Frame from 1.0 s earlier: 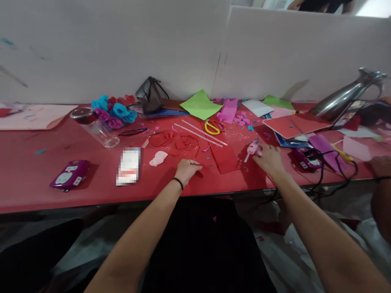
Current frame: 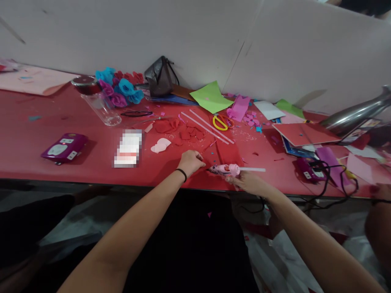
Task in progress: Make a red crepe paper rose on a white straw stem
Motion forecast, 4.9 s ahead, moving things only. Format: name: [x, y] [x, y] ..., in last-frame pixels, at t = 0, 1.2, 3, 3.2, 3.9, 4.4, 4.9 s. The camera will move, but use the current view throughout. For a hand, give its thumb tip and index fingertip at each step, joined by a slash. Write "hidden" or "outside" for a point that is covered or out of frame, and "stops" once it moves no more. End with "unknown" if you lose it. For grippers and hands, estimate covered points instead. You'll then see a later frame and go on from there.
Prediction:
pink hot glue gun: [229, 170] [232, 172] [249, 150] [256, 155] stops
red crepe paper rosebud on a stem: [206, 166] [206, 164] [193, 151] [195, 148] [197, 122] stops
left hand: [204, 166]/[203, 163] [204, 168]/[203, 163] [194, 156]/[191, 151] [199, 157]/[195, 151] [191, 122]/[191, 125] [196, 126]/[193, 129] [196, 126]/[194, 130]
right hand: [223, 178]/[237, 191] [229, 179]/[233, 180] [240, 147]/[238, 140] [199, 152]/[196, 151] [205, 116]/[207, 119] [203, 116]/[203, 119] [202, 115]/[202, 119]

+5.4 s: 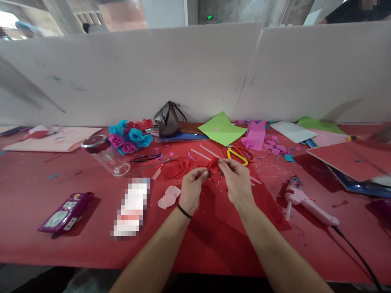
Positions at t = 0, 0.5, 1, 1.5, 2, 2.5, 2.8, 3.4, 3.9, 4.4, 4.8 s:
red crepe paper rosebud on a stem: [213, 165] [214, 165] [214, 164] [205, 162] [208, 162] [205, 166] [205, 165] [206, 165] [203, 167] [202, 171] [202, 172]
left hand: [210, 172]/[209, 172] [211, 173]/[209, 168] [210, 174]/[210, 170] [207, 170]/[202, 167] [204, 169]/[203, 168] [206, 172]/[204, 172] [207, 173]/[204, 174] [207, 174]/[204, 175] [207, 176]/[202, 180] [208, 179]/[198, 179] [210, 181]/[200, 181]
right hand: [218, 160]/[216, 164] [220, 161]/[219, 160] [218, 167]/[220, 155] [206, 176]/[203, 172] [202, 177]/[199, 175] [202, 182]/[199, 184] [202, 183]/[200, 187] [202, 182]/[204, 190] [201, 184]/[202, 191] stops

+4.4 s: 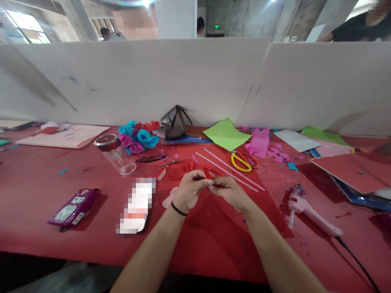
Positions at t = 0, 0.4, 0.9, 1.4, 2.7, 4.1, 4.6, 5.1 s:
pink hot glue gun: [309, 212] [309, 212] [309, 212] [309, 212] [309, 212] [309, 212] [299, 204] [308, 198]
red crepe paper rosebud on a stem: [208, 174] [208, 175] [207, 173] [209, 173] [214, 177] [208, 165] [203, 161] [214, 169]
left hand: [214, 182]/[204, 182] [216, 184]/[206, 184] [218, 183]/[207, 179] [214, 181]/[208, 182] [215, 180]/[215, 180] [210, 174]/[206, 172] [205, 170]/[202, 170] [209, 176]/[211, 173]
right hand: [207, 187]/[206, 193] [207, 187]/[206, 195] [207, 183]/[202, 182] [207, 180]/[201, 180] [212, 181]/[207, 187] [205, 179]/[201, 178] [305, 215]/[301, 203] [296, 203]/[298, 206]

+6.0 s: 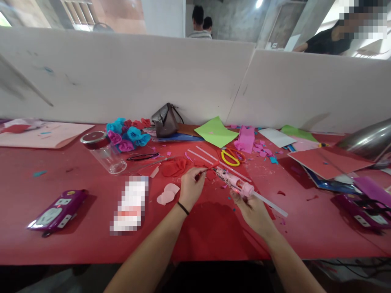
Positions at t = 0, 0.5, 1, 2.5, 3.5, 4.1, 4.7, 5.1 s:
pink hot glue gun: [236, 184] [236, 184] [243, 190] [282, 197] stops
red crepe paper rosebud on a stem: [210, 169] [210, 168] [210, 165] [209, 160] [203, 163] [170, 149] [171, 153] [177, 152]
left hand: [204, 173]/[209, 171] [203, 173]/[208, 171] [203, 173]/[206, 170] [209, 173]/[207, 171] [205, 175]/[199, 170] [174, 159]/[171, 159] [174, 159]/[171, 160] [182, 160]/[178, 162]
right hand: [230, 191]/[228, 184] [231, 192]/[228, 189] [250, 197]/[246, 192] [207, 167]/[209, 168] [202, 172]/[205, 167] [210, 168]/[208, 168] [197, 177]/[198, 176] [201, 174]/[201, 175]

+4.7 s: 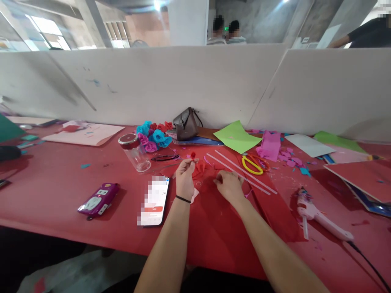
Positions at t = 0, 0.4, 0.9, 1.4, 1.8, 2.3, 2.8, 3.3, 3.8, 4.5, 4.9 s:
red crepe paper rosebud on a stem: [193, 156] [199, 156] [204, 156] [204, 161] [202, 162] [202, 162] [206, 161] [203, 163] [198, 162] [202, 162] [197, 161]
red crepe paper petal: [214, 175] [217, 173] [219, 170] [220, 171] [219, 172] [219, 171] [220, 172] [220, 172] [221, 172] [219, 172] [218, 172]
left hand: [195, 162]/[192, 163] [203, 164]/[199, 165] [208, 167]/[205, 168] [220, 172]/[216, 173] [218, 170]/[215, 173] [218, 171]/[216, 171] [222, 173]/[219, 169] [220, 171]/[217, 175] [213, 172]/[211, 175] [222, 171]/[217, 174] [217, 168]/[212, 171]
right hand: [215, 181]/[216, 181] [220, 179]/[220, 179] [224, 170]/[226, 169] [224, 168]/[225, 166] [219, 171]/[223, 166] [219, 170]/[219, 164] [218, 169]/[220, 169] [221, 167]/[218, 167] [229, 163]/[228, 162] [220, 170]/[224, 160] [218, 174]/[220, 162]

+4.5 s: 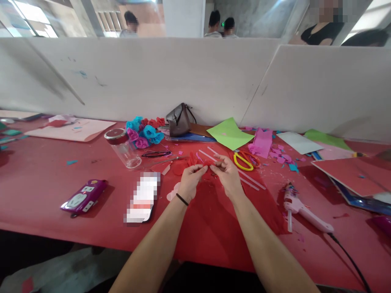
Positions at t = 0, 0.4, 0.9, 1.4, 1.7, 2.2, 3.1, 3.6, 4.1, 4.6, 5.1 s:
pink hot glue gun: [302, 210] [302, 210] [302, 210] [302, 210] [302, 210] [302, 210] [317, 211] [279, 235] [269, 235] [271, 231] [284, 219]
red crepe paper rosebud on a stem: [192, 158] [187, 157] [186, 157] [185, 157] [184, 157] [180, 156] [228, 194] stops
red crepe paper petal: [209, 168] [208, 169] [210, 170] [205, 170] [204, 169] [199, 170] [233, 211] [235, 211] [233, 214] stops
left hand: [211, 167]/[207, 171] [206, 165]/[202, 167] [205, 165]/[201, 167] [204, 166]/[201, 162] [201, 165]/[198, 161] [198, 162]/[196, 161] [229, 214]/[230, 213] [231, 213]/[230, 207] stops
right hand: [210, 167]/[214, 157] [208, 170]/[211, 158] [220, 158]/[220, 159] [205, 170]/[208, 173] [209, 166]/[210, 171] [242, 169]/[239, 163] [310, 224]/[308, 210] [273, 251]/[279, 263] [264, 248]/[273, 265] [267, 246]/[272, 257] unknown

